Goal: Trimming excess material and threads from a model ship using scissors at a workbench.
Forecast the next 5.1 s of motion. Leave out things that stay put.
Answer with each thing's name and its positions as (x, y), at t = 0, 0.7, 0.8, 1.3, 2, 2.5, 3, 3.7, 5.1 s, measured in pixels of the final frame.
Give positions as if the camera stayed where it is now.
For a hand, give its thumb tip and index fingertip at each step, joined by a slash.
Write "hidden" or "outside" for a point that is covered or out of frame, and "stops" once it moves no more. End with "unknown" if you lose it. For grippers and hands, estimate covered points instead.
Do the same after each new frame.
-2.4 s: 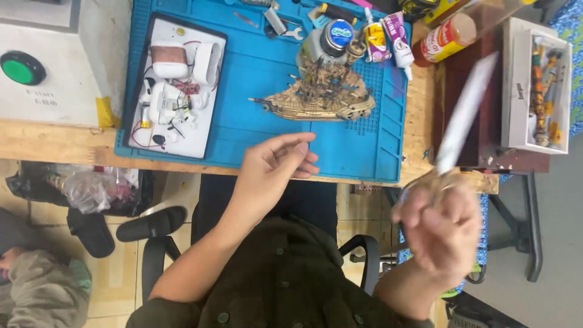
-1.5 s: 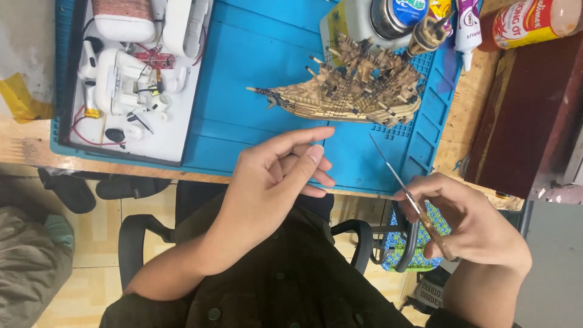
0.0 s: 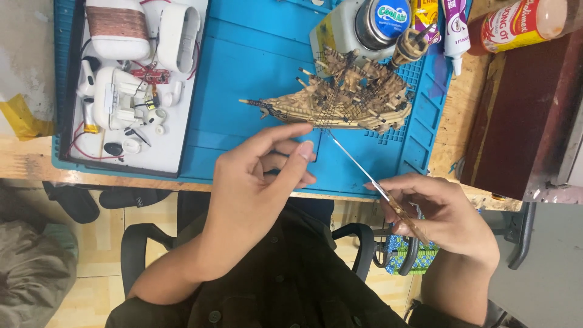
scissors with bronze handles: (383, 193) (381, 196) (382, 198) (412, 220) (367, 210) (344, 198) (341, 199) stops
strip of black thread netting: (322, 114) (327, 117) (326, 118) (340, 117) (335, 112) (336, 121) stops
left hand: (304, 150)/(309, 128) (310, 143)/(321, 126) (310, 140)/(323, 125) (334, 142)/(337, 135) (332, 137)/(332, 137) (330, 137)/(332, 136) (331, 139)/(331, 138) (331, 140)/(332, 139) (333, 143)/(333, 143)
right hand: (389, 226)/(374, 186) (391, 236)/(376, 192) (391, 237)/(375, 193) (422, 265)/(396, 226) (362, 255)/(348, 215) (332, 232)/(330, 204) (327, 225)/(322, 193) (324, 225)/(322, 192) (324, 229)/(321, 194)

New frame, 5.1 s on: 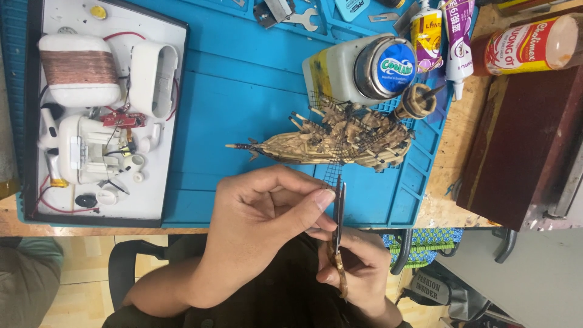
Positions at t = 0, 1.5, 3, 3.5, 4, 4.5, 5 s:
scissors with bronze handles: (337, 241) (337, 240) (339, 241) (338, 241) (338, 240) (338, 240) (349, 261)
right hand: (320, 275)/(316, 230) (319, 270)/(313, 230) (322, 274)/(318, 230) (322, 272)/(319, 231) (322, 270)/(317, 237) (322, 272)/(318, 233) (336, 297)/(319, 253)

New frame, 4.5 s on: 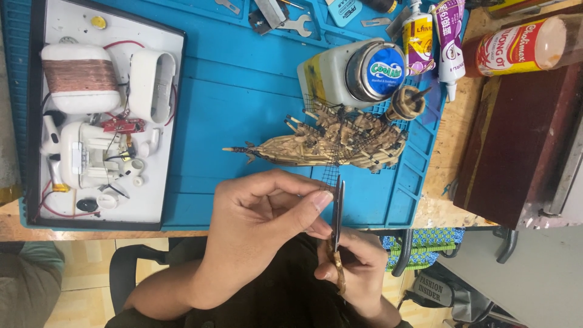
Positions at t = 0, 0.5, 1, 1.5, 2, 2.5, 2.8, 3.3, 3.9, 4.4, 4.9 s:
scissors with bronze handles: (335, 241) (346, 261) (358, 286) (390, 252) (380, 231) (377, 223) (375, 221) (374, 221) (376, 222) stops
strip of black thread netting: (331, 172) (324, 174) (317, 179) (307, 185) (310, 179) stops
left hand: (327, 201)/(328, 197) (319, 197)/(321, 196) (304, 193)/(313, 194) (290, 192)/(304, 195) (298, 187)/(305, 189) (299, 186)/(303, 191) stops
right hand: (320, 272)/(316, 234) (334, 296)/(317, 254) outside/(331, 287) (407, 298)/(365, 255) (397, 278)/(358, 232) (387, 269)/(357, 223) (385, 268)/(356, 218) (383, 262)/(357, 220) (381, 264)/(355, 220) (384, 255)/(360, 218) (386, 257)/(362, 218)

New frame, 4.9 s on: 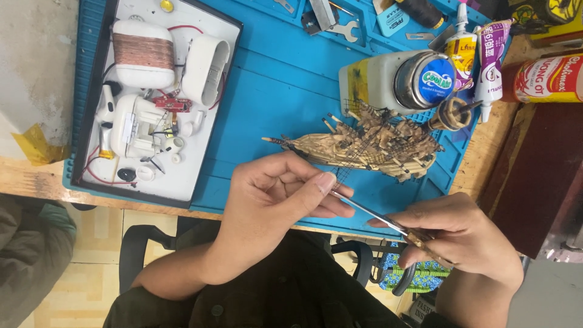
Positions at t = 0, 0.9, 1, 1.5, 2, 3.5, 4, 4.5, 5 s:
scissors with bronze handles: (398, 230) (397, 233) (397, 235) (393, 237) (390, 235) (391, 233) (394, 242) (398, 241) (394, 237)
right hand: (400, 266)/(380, 224) (400, 260)/(383, 227) (401, 268)/(380, 229) (399, 263)/(369, 233) (392, 272)/(373, 231) (393, 261)/(378, 227) (399, 289)/(373, 242) (400, 286)/(376, 240) (396, 276)/(375, 233)

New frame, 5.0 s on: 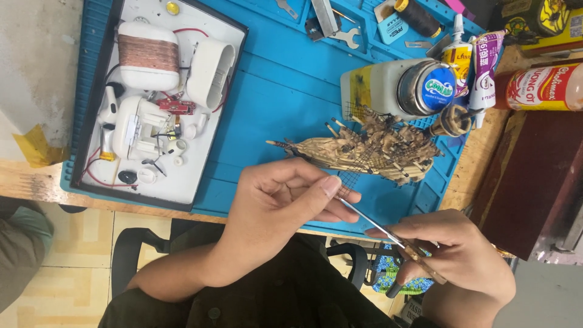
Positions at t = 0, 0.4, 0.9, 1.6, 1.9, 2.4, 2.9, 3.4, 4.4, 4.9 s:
left hand: (336, 185)/(342, 193) (336, 187)/(341, 193) (335, 186)/(340, 194) (334, 187)/(339, 194) (336, 187)/(340, 195) (335, 188)/(339, 197) (328, 176)/(350, 192) (334, 186)/(345, 195) stops
right hand: (396, 278)/(376, 236) (396, 263)/(382, 234) (394, 260)/(382, 231) (393, 269)/(378, 230) (395, 257)/(379, 232) (399, 260)/(380, 237) (398, 277)/(370, 242) (400, 266)/(377, 238) (397, 260)/(379, 231) (399, 249)/(380, 230)

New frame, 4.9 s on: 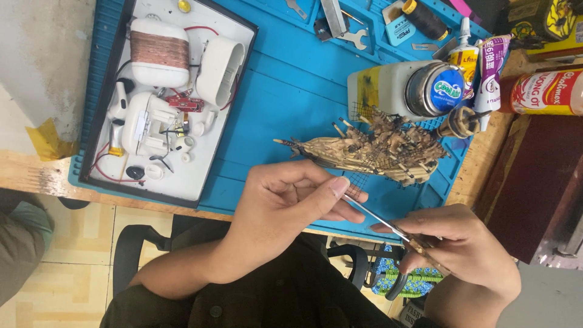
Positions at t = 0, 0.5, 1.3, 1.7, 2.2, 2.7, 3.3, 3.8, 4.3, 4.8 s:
scissors with bronze handles: (399, 233) (401, 234) (402, 239) (396, 236) (396, 235) (395, 233) (396, 231) (396, 231) (398, 230) (400, 248)
right hand: (403, 250)/(385, 231) (408, 250)/(389, 228) (405, 259)/(382, 239) (404, 270)/(377, 234) (397, 277)/(377, 229) (395, 274)/(376, 228) (398, 249)/(380, 229) (400, 244)/(382, 226) (402, 247)/(383, 226) (400, 278)/(381, 242)

